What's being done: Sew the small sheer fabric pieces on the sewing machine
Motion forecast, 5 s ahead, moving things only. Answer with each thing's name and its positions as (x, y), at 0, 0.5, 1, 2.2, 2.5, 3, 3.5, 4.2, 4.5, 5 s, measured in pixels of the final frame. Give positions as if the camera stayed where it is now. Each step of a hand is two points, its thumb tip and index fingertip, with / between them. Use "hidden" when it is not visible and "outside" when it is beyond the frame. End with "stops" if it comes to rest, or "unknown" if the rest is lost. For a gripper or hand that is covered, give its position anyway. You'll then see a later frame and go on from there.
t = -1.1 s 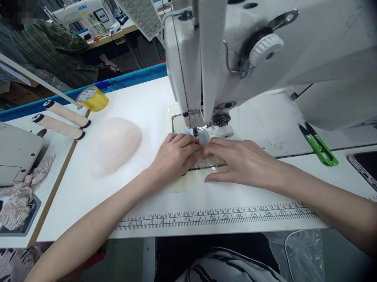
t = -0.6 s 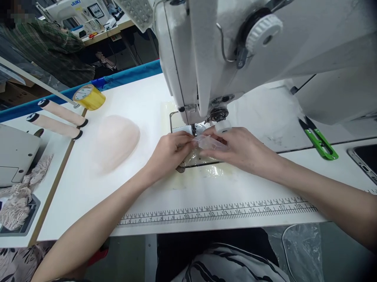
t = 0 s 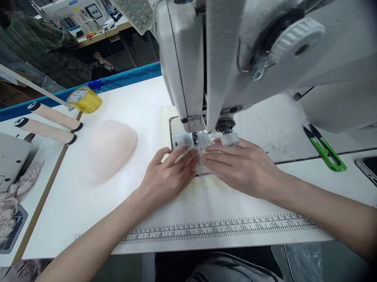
small sheer pale pink fabric piece: (201, 154) (200, 151) (203, 156) (200, 153) (200, 152) (199, 151) (198, 150) (198, 149) stops
left hand: (192, 167)/(200, 158) (192, 168)/(201, 157) (192, 156)/(199, 160) (192, 164)/(202, 154) (191, 157)/(201, 147) (193, 165)/(200, 154) (195, 163)/(199, 151) (195, 160)/(198, 147) stops
right hand: (213, 158)/(206, 165) (214, 157)/(207, 161) (208, 151)/(204, 151) (218, 152)/(207, 160) (218, 148)/(203, 150) (213, 156)/(201, 150) (209, 155)/(200, 147) (209, 151)/(200, 147) (209, 151)/(203, 146) (210, 152)/(204, 149)

